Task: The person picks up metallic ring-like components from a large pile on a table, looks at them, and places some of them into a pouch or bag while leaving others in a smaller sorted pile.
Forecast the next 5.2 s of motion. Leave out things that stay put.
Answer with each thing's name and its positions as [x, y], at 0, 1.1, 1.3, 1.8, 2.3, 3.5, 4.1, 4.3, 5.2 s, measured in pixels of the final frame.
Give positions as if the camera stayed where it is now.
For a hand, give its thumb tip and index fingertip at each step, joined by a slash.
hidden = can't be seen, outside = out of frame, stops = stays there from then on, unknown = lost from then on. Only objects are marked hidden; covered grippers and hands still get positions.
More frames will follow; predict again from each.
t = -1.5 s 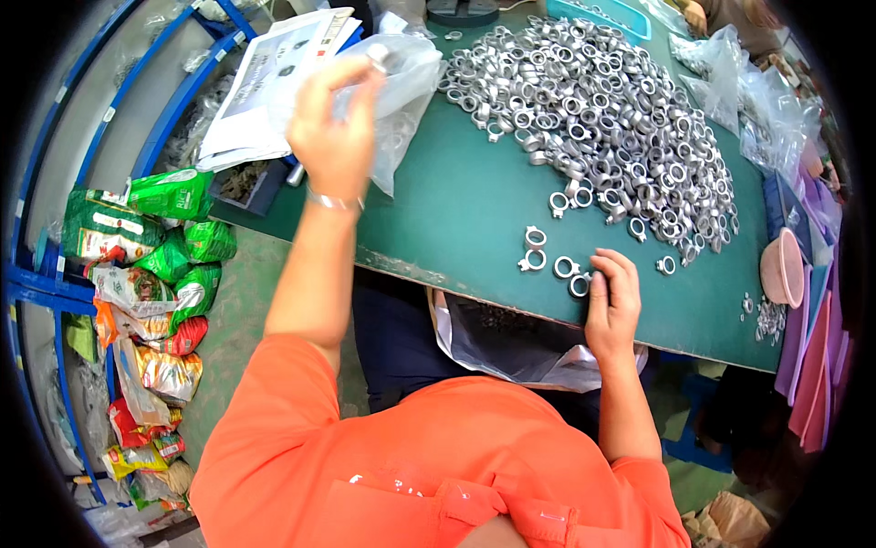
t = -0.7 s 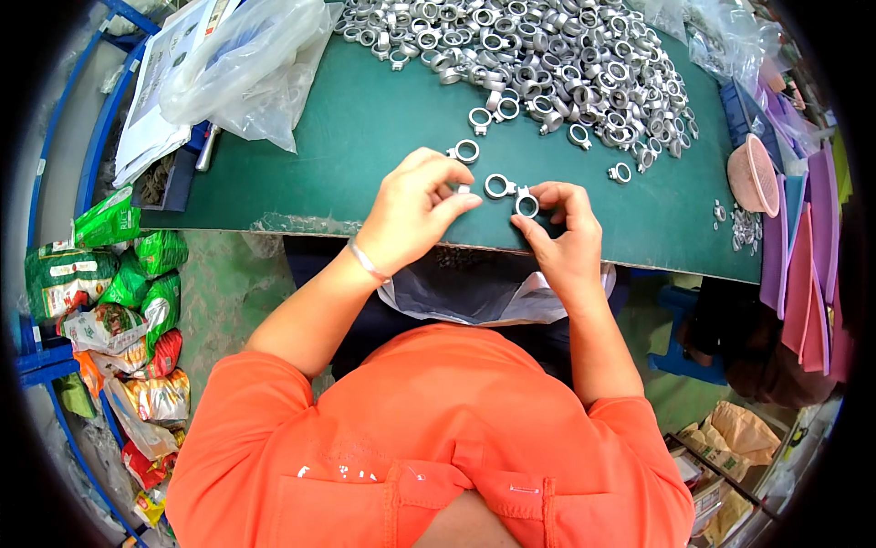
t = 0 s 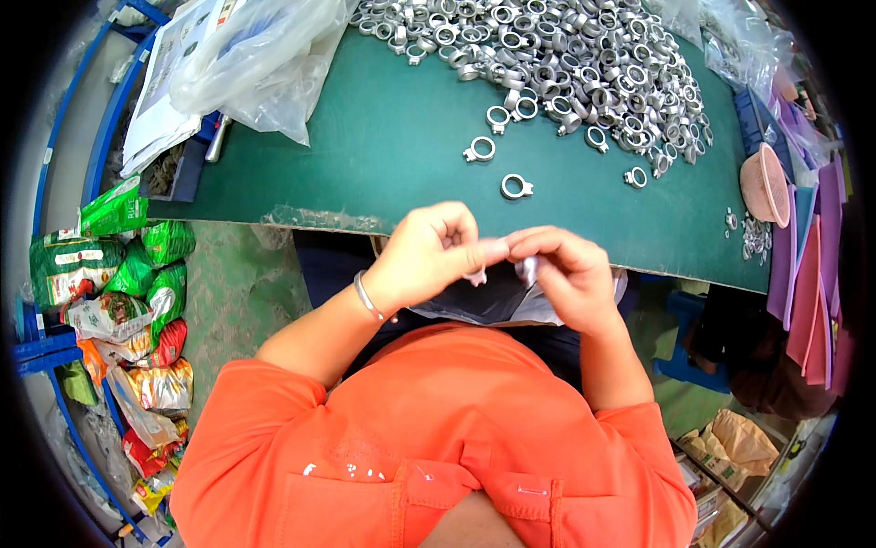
silver metal ring: [480, 149] [481, 253] hidden hidden hidden hidden hidden hidden hidden
silver metal ring: [515, 186] [503, 261] hidden hidden hidden hidden hidden hidden hidden
silver metal ring: hidden hidden hidden hidden hidden [486, 226] [492, 249] [483, 283] hidden
silver metal ring: hidden hidden hidden hidden hidden [522, 233] [525, 272] hidden hidden
silver metal ring: hidden hidden hidden hidden hidden [513, 236] [513, 236] [513, 236] [546, 256]
silver metal ring: hidden hidden hidden hidden hidden [518, 202] [518, 202] [518, 202] [499, 252]
left hand: [497, 244]/[479, 251] [475, 241]/[469, 245] [476, 95]/[471, 59] [493, 197]/[494, 137] [484, 225]/[478, 203] [470, 225]/[472, 216] [484, 254]/[489, 259] [487, 288]/[478, 270] [483, 241]/[501, 242]
right hand: [532, 258]/[516, 253] [511, 266]/[509, 246] [518, 133]/[519, 100] [496, 218]/[497, 161] [526, 252]/[545, 235] [513, 248]/[529, 238] [529, 269]/[537, 258] [533, 275]/[518, 272] [542, 253]/[535, 236]

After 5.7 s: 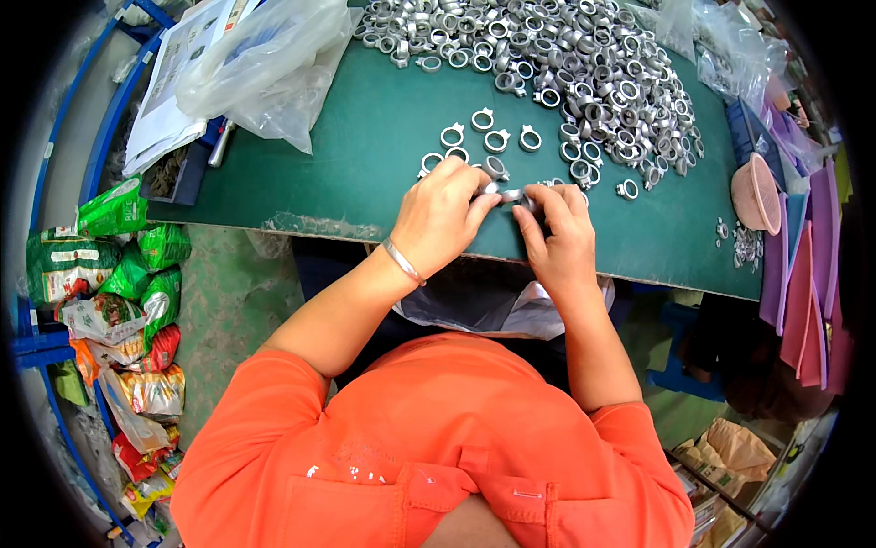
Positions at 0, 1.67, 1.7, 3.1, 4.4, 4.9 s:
silver metal ring: [511, 195] [506, 280] [502, 286] hidden hidden hidden
silver metal ring: [452, 136] [452, 136] [452, 136] [452, 136] [452, 136] [469, 213]
silver metal ring: [530, 138] [530, 138] [530, 138] [530, 138] [530, 138] [520, 200]
left hand: [488, 195]/[485, 171] [477, 263]/[483, 251] [479, 273]/[483, 261] [482, 203]/[481, 169] [469, 193]/[470, 165] [457, 224]/[477, 197]
right hand: [526, 210]/[532, 194] [521, 276]/[517, 273] [519, 284]/[512, 284] [514, 234]/[538, 207] [538, 178]/[530, 145] [519, 216]/[531, 190]

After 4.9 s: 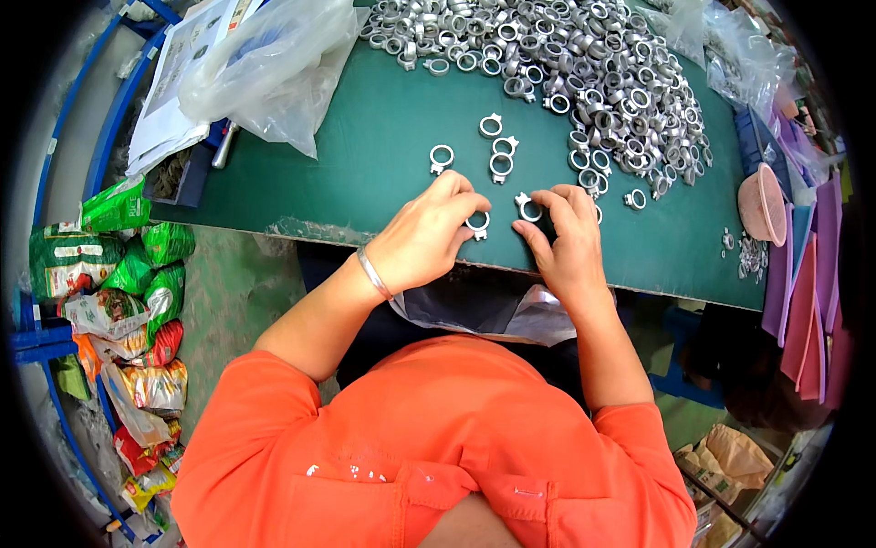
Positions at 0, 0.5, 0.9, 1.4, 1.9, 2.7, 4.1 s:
silver metal ring: [476, 221] [492, 231] hidden hidden hidden hidden hidden
silver metal ring: [528, 208] [542, 242] hidden hidden hidden hidden hidden
silver metal ring: [441, 156] [441, 156] [447, 158] [476, 205] hidden hidden hidden
silver metal ring: [501, 166] [501, 166] [502, 165] [524, 201] hidden hidden hidden
silver metal ring: [504, 147] [504, 147] [504, 147] [504, 147] [504, 147] [513, 247] hidden
silver metal ring: [590, 212] [590, 212] [590, 212] [590, 212] [590, 212] [555, 259] hidden
silver metal ring: [490, 126] [490, 126] [490, 126] [490, 126] [490, 126] [490, 126] [482, 215]
left hand: [464, 231]/[485, 205] [474, 218]/[489, 227] [452, 174]/[454, 157] [459, 190]/[476, 188] [480, 223]/[490, 203] [493, 224]/[507, 229] [464, 221]/[473, 201]
right hand: [526, 225]/[539, 198] [543, 237]/[534, 221] [518, 200]/[509, 179] [544, 188]/[529, 182] [556, 240]/[569, 232] [553, 254]/[560, 244] [554, 224]/[555, 212]

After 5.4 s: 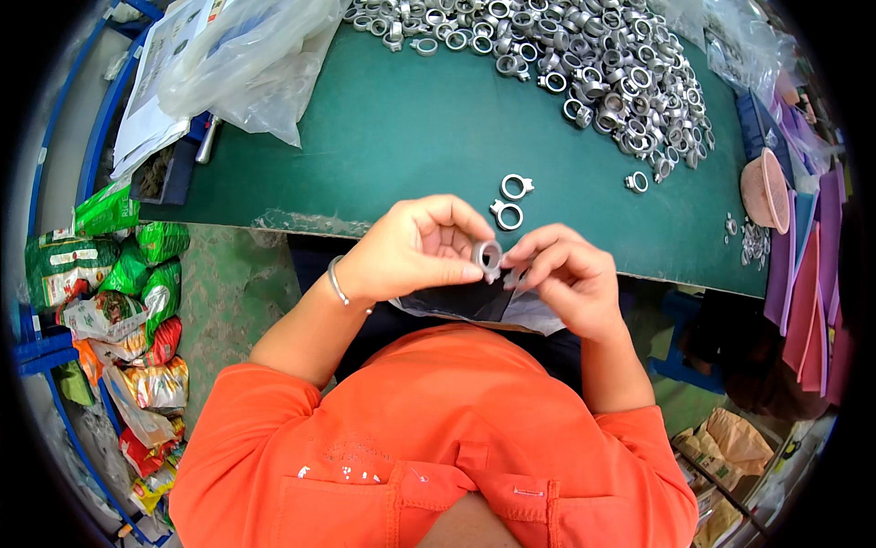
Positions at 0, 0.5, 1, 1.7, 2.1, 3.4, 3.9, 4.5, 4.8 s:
silver metal ring: [515, 186] [515, 186] [505, 191] [430, 135] hidden hidden hidden hidden hidden
silver metal ring: [637, 181] [637, 181] [637, 181] [588, 183] [561, 188] hidden hidden hidden hidden
bunch of silver metal rings: hidden hidden hidden hidden hidden [666, 93] [599, 98] [530, 121] [491, 151]
left hand: [476, 273]/[487, 236] [481, 227]/[488, 202] [503, 207]/[499, 178] [418, 143]/[398, 125] [234, 29]/[225, 20] unknown
right hand: [536, 275]/[530, 284] [520, 235]/[534, 229] [580, 232]/[574, 215] [586, 195]/[595, 192] [555, 208]/[565, 199] [655, 43]/[678, 42] [580, 68]/[610, 46] [439, 126]/[449, 93] [557, 156]/[576, 124]

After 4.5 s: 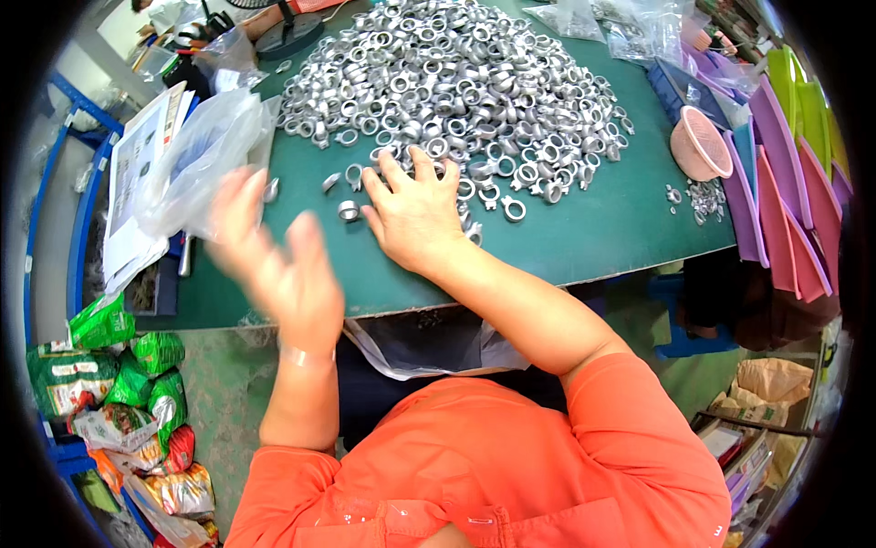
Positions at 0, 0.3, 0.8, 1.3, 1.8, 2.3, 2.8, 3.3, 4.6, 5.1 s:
bunch of silver metal rings: [438, 185] [407, 215] stops
silver metal ring: hidden hidden hidden [430, 249] [439, 296] [433, 305] hidden hidden hidden hidden
silver metal ring: hidden hidden [472, 242] [501, 250] [484, 287] [493, 295] hidden hidden hidden hidden
silver metal ring: hidden hidden [430, 258] [430, 258] [430, 258] [430, 258] [435, 256] [408, 273] hidden hidden
silver metal ring: hidden hidden [466, 253] [466, 253] [466, 253] [466, 253] [464, 254] [489, 270] hidden hidden
left hand: [307, 232]/[249, 193] [394, 239]/[330, 183] [359, 213]/[338, 186] [446, 265]/[432, 256] [436, 316]/[420, 271] [421, 312]/[435, 286] [436, 278]/[439, 256] [400, 276]/[406, 244] [411, 324]/[412, 290] [416, 320]/[418, 286]
right hand: [373, 209]/[375, 178] [481, 204]/[490, 169] [505, 246]/[492, 219] [496, 268]/[508, 253] [485, 306]/[502, 270] [498, 290]/[479, 274] [477, 274]/[474, 258] [496, 258]/[489, 250] [449, 294]/[444, 280] [640, 270]/[643, 273]

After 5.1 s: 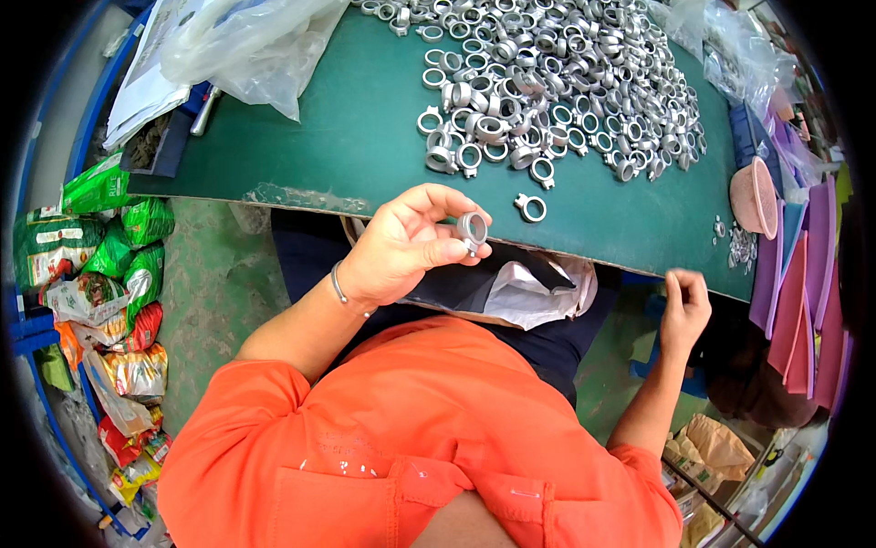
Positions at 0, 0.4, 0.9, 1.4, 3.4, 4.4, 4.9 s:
silver metal ring: hidden hidden hidden hidden [455, 156] [476, 193] [481, 207]
left hand: [457, 241]/[468, 205] [451, 220]/[463, 188] [473, 267]/[478, 234] [452, 173]/[452, 140] [453, 195]/[464, 163] [468, 201]/[479, 165] [460, 203]/[479, 185]
right hand: [668, 279]/[670, 284] [618, 461]/[622, 463] [630, 285]/[634, 280] [528, 231]/[533, 219] [534, 180]/[540, 161] [521, 209]/[534, 181] [544, 201]/[527, 202]

